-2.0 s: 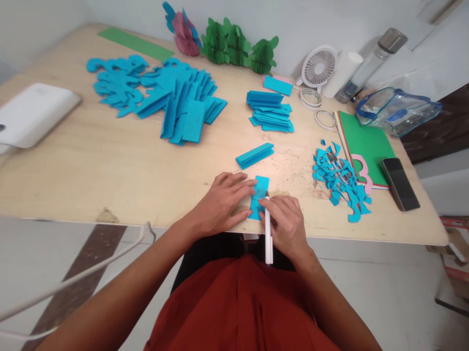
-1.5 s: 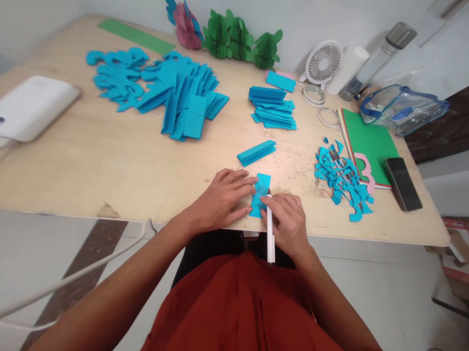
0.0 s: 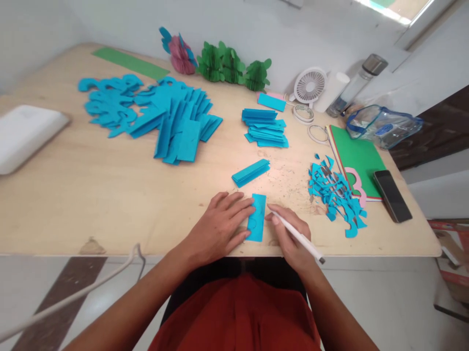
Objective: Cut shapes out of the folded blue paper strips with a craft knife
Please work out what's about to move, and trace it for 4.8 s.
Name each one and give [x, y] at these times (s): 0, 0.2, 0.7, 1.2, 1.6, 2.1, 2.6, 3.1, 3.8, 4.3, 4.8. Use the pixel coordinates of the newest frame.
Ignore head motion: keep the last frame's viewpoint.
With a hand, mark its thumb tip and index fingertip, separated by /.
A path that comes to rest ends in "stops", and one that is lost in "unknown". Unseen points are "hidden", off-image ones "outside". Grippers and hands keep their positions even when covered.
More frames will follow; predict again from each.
white pen: [296, 235] [293, 211] [282, 201] [281, 201] [279, 204] [281, 209] [284, 216] [284, 219] [286, 227] [287, 232] [285, 236]
right hand: [274, 219]/[265, 209] [271, 203]/[264, 201] [261, 197]/[260, 198] [259, 196]/[258, 199] [260, 198]/[258, 200] [263, 201]/[259, 202] [266, 206]/[262, 208] [266, 209]/[263, 211] [270, 215]/[265, 217] [271, 219]/[266, 221] [270, 222]/[265, 224]

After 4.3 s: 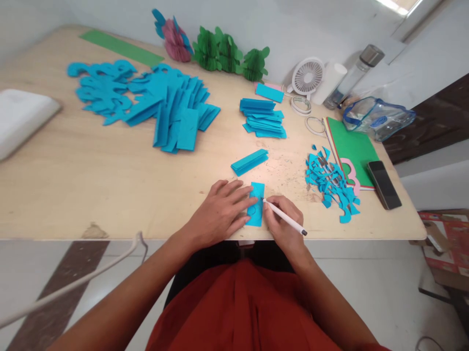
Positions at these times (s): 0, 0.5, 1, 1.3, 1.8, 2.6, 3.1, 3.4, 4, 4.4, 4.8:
white pen: [284, 216] [283, 220] [283, 223] [283, 222] [286, 218] [288, 217] [286, 216] [287, 218] [289, 226] [289, 230] [289, 233]
right hand: [269, 205]/[265, 207] [269, 207]/[264, 210] [267, 210]/[262, 213] [267, 210]/[263, 214] [268, 207]/[265, 210] [268, 207]/[265, 212] [266, 207]/[264, 212] [267, 209]/[265, 213] [271, 214]/[267, 219] [271, 217]/[268, 222] [272, 220]/[269, 225]

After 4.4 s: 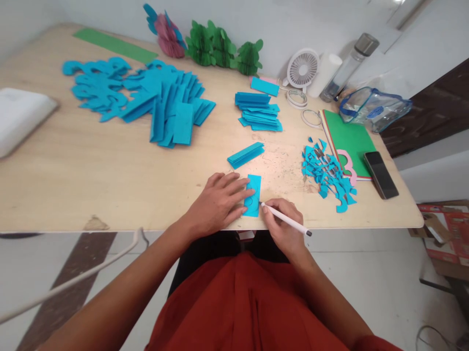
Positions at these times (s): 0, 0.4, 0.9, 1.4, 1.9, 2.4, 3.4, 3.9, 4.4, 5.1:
white pen: [285, 218] [285, 221] [285, 224] [279, 229] [273, 232] [273, 232] [272, 233] [272, 232] [278, 231] [273, 232]
right hand: [267, 207]/[264, 212] [268, 210]/[265, 214] [268, 212]/[265, 217] [258, 218]/[254, 222] [252, 220]/[248, 224] stops

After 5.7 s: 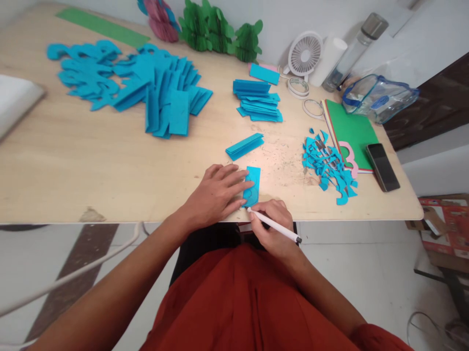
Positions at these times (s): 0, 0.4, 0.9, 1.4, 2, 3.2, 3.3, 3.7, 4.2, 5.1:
white pen: [273, 224] [272, 224] [275, 224] [279, 223] [284, 221] [285, 218] [285, 218] [284, 217] [283, 216] [281, 219]
right hand: [254, 212]/[251, 216] [252, 212]/[249, 217] [255, 212]/[252, 216] [260, 211]/[256, 216] [265, 208]/[262, 213] [267, 205]/[263, 210] [267, 205]/[263, 210] [267, 203]/[263, 208] [268, 201]/[262, 205] [265, 203]/[256, 199]

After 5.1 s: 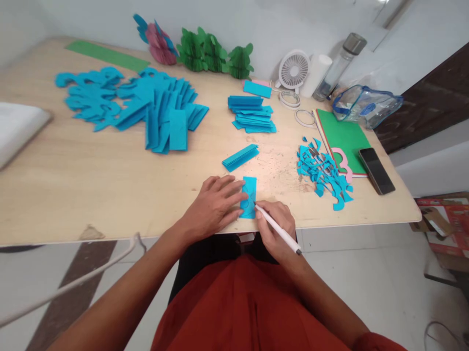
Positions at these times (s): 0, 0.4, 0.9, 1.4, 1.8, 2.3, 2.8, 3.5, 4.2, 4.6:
white pen: [278, 228] [272, 232] [269, 218] [267, 216] [269, 217] [265, 218] [270, 217] [270, 217] [271, 215] [273, 196]
right hand: [261, 213]/[253, 209] [257, 215]/[251, 208] [253, 203]/[247, 196] [254, 200]/[247, 193] [256, 198]/[248, 195] [255, 200]/[247, 197] [255, 201]/[247, 196] [254, 203]/[246, 197] [255, 203]/[247, 196] [253, 189]/[252, 187]

